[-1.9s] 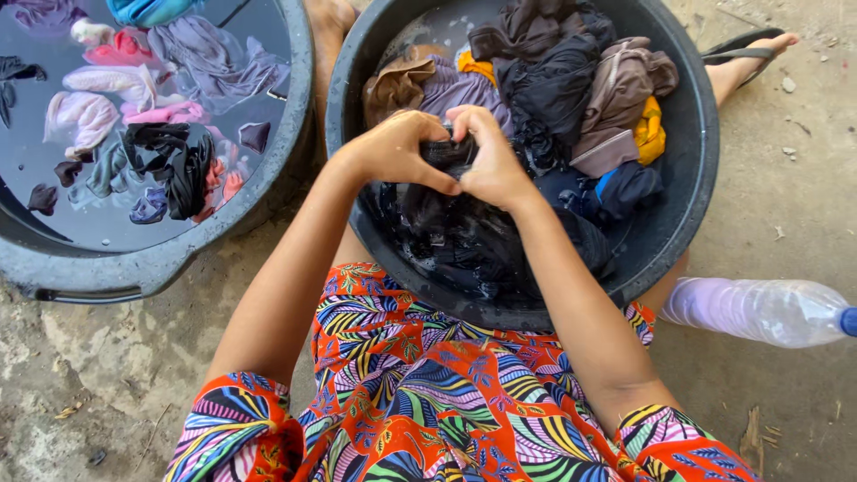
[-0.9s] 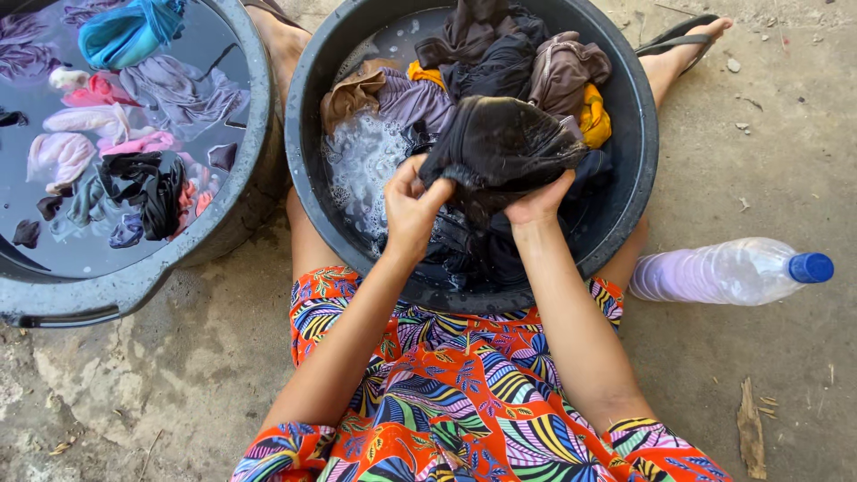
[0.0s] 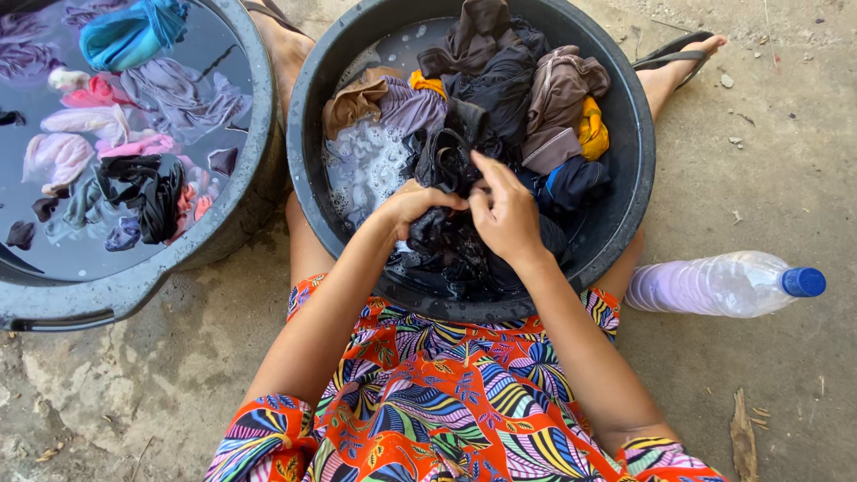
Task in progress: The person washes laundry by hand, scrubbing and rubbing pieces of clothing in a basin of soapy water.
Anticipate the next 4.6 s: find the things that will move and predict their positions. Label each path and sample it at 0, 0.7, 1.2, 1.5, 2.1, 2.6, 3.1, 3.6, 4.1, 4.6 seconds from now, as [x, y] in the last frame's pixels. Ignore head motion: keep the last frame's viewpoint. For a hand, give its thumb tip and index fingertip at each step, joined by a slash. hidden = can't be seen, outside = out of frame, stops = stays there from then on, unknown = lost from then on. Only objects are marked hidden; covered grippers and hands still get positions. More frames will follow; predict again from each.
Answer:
small black garment: [449, 181] [488, 186] [487, 209] [462, 185] [496, 188] [492, 209] [492, 201] [245, 136] [180, 171] [166, 168]
left hand: [460, 206]/[458, 199] [472, 201]/[460, 163] [473, 204]/[489, 158] [463, 193]/[463, 181] [478, 195]/[479, 157] [497, 185]/[512, 174] [484, 190]/[503, 157] [280, 188]/[243, 132] [200, 214]/[162, 177] [269, 150]/[260, 145]
right hand: [473, 192]/[476, 145] [492, 187]/[491, 166] [480, 200]/[477, 188] [474, 221]/[490, 144] [490, 185]/[496, 167] [491, 230]/[492, 214] [499, 224]/[501, 215] [292, 157]/[255, 104] [221, 194]/[200, 157] [320, 106]/[314, 99]

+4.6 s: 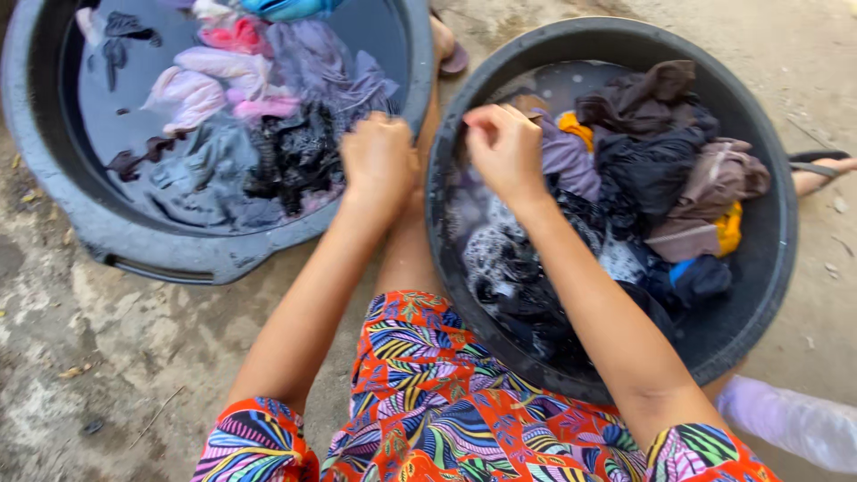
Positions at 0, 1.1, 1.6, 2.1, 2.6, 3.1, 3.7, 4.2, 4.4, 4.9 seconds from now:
purple underwear: hidden [536, 250] [479, 229] [521, 240] [599, 242] [548, 228] [571, 232] [554, 231] [571, 243] [600, 252]
left hand: [401, 154]/[391, 145] [551, 241]/[531, 226] [467, 229]/[464, 218] [536, 189]/[496, 204] [606, 199]/[602, 205] [573, 184]/[573, 213] [542, 198]/[544, 189] [536, 196]/[560, 204] [563, 203]/[579, 216] [591, 217]/[593, 205]
right hand: [479, 131]/[474, 122] [506, 267]/[534, 227] [473, 260]/[475, 232] [555, 213]/[542, 220] [684, 211]/[647, 225] [587, 216]/[578, 252] [608, 266]/[600, 251] [542, 255]/[553, 266] [599, 202]/[587, 231] [664, 206]/[622, 224]

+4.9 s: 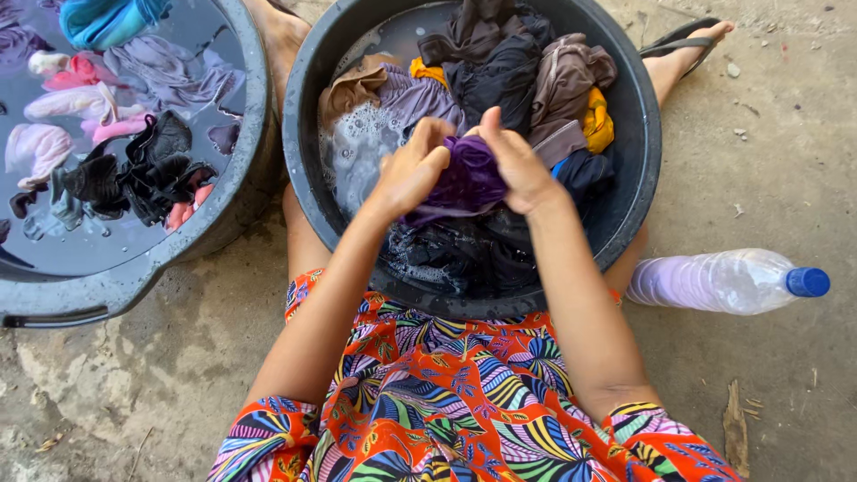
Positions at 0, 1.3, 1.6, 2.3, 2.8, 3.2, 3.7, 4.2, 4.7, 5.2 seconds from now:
purple underwear: [462, 178] [438, 210] [459, 186] [457, 156] [446, 184] [447, 188] [458, 141] [456, 162] [433, 163] [164, 183]
left hand: [444, 148]/[451, 138] [438, 132]/[456, 149] [494, 171]/[472, 200] [387, 137]/[397, 129] [419, 145]/[444, 176] [424, 157]/[443, 165] [456, 145]/[452, 132] [443, 144]/[464, 168] [429, 144]/[430, 153] [188, 181]/[159, 167]
right hand: [488, 114]/[465, 144] [450, 129]/[454, 165] [533, 124]/[483, 151] [520, 150]/[500, 146] [427, 165]/[449, 190] [454, 128]/[461, 158] [470, 136]/[466, 123] [456, 151]/[467, 168] [443, 136]/[441, 151] [195, 189]/[168, 155]

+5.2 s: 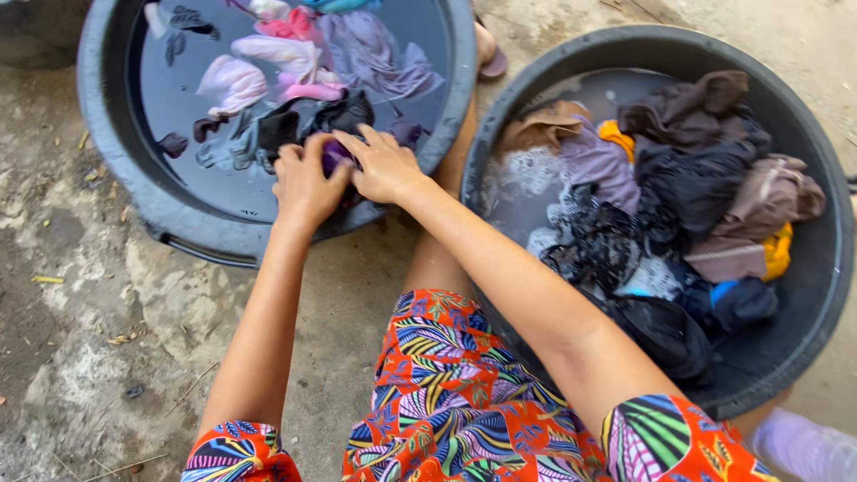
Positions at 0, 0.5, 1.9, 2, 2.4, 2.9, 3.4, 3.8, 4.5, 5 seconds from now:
purple underwear: [336, 161] [359, 177] [358, 192] stops
black padded undergarment: [649, 335] [649, 335] [581, 303] [593, 295] [585, 269] [587, 255] [570, 220] [519, 241] [550, 272] [552, 270]
left hand: [348, 160]/[325, 135] [364, 194]/[352, 151] [579, 319]/[592, 287] [593, 330]/[620, 276] [594, 268]/[598, 264] [561, 242]/[546, 216] [575, 284]/[577, 270] [489, 256]/[479, 242] [602, 233]/[542, 234] [577, 290]/[549, 276]
right hand: [347, 168]/[337, 127] [379, 147]/[374, 135] [625, 297]/[622, 303] [659, 291]/[628, 294] [595, 346]/[668, 275] [640, 303]/[657, 279] [610, 230]/[646, 204] [509, 297]/[513, 287] [590, 269]/[592, 275] [580, 299]/[589, 284]

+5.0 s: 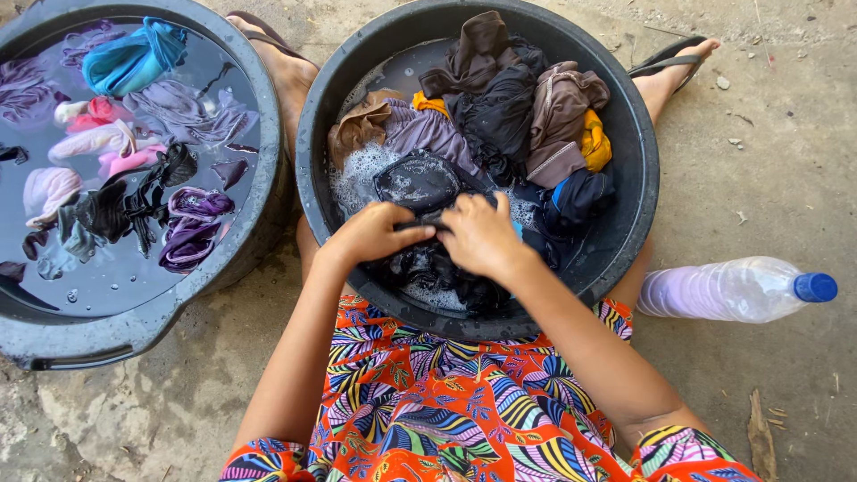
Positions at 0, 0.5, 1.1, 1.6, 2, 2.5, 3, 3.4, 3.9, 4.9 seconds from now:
black padded undergarment: [424, 225] [424, 226] [455, 220] [459, 200] [442, 213] [447, 225] [447, 225] [471, 231] [473, 204] [464, 218]
left hand: [427, 228]/[411, 229] [399, 253]/[398, 244] [423, 177]/[440, 175] [415, 149]/[446, 151] [393, 156]/[434, 181] [427, 163]/[445, 182] [444, 167]/[459, 186] [468, 185]/[470, 190] [457, 195]/[444, 144] [441, 178]/[464, 191]
right hand: [441, 236]/[444, 220] [418, 230]/[428, 219] [484, 205]/[484, 192] [480, 163]/[478, 178] [466, 183]/[458, 210] [422, 198]/[444, 217] [447, 191]/[458, 213] [523, 161]/[532, 155] [501, 206]/[505, 194] [449, 164]/[453, 198]

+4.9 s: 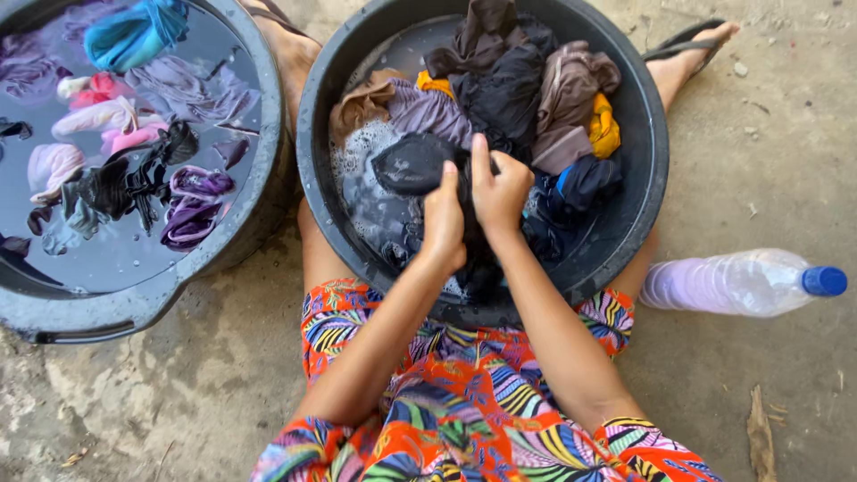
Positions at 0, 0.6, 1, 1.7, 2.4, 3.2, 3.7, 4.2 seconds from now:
black padded undergarment: [466, 208] [450, 208] [452, 207] [417, 195] [431, 211] [448, 215] [439, 206] [441, 219]
left hand: [445, 167]/[467, 181] [430, 162]/[454, 194] [409, 248]/[403, 235] [399, 180]/[374, 201] [412, 167]/[432, 182] [441, 184]/[451, 214] [402, 141]/[418, 146] [416, 176]/[419, 196]
right hand: [452, 151]/[456, 186] [445, 183]/[457, 214] [415, 261]/[419, 244] [437, 169]/[444, 187] [415, 179]/[428, 210] [516, 127]/[484, 122] [478, 163]/[466, 148] [457, 186]/[432, 188]

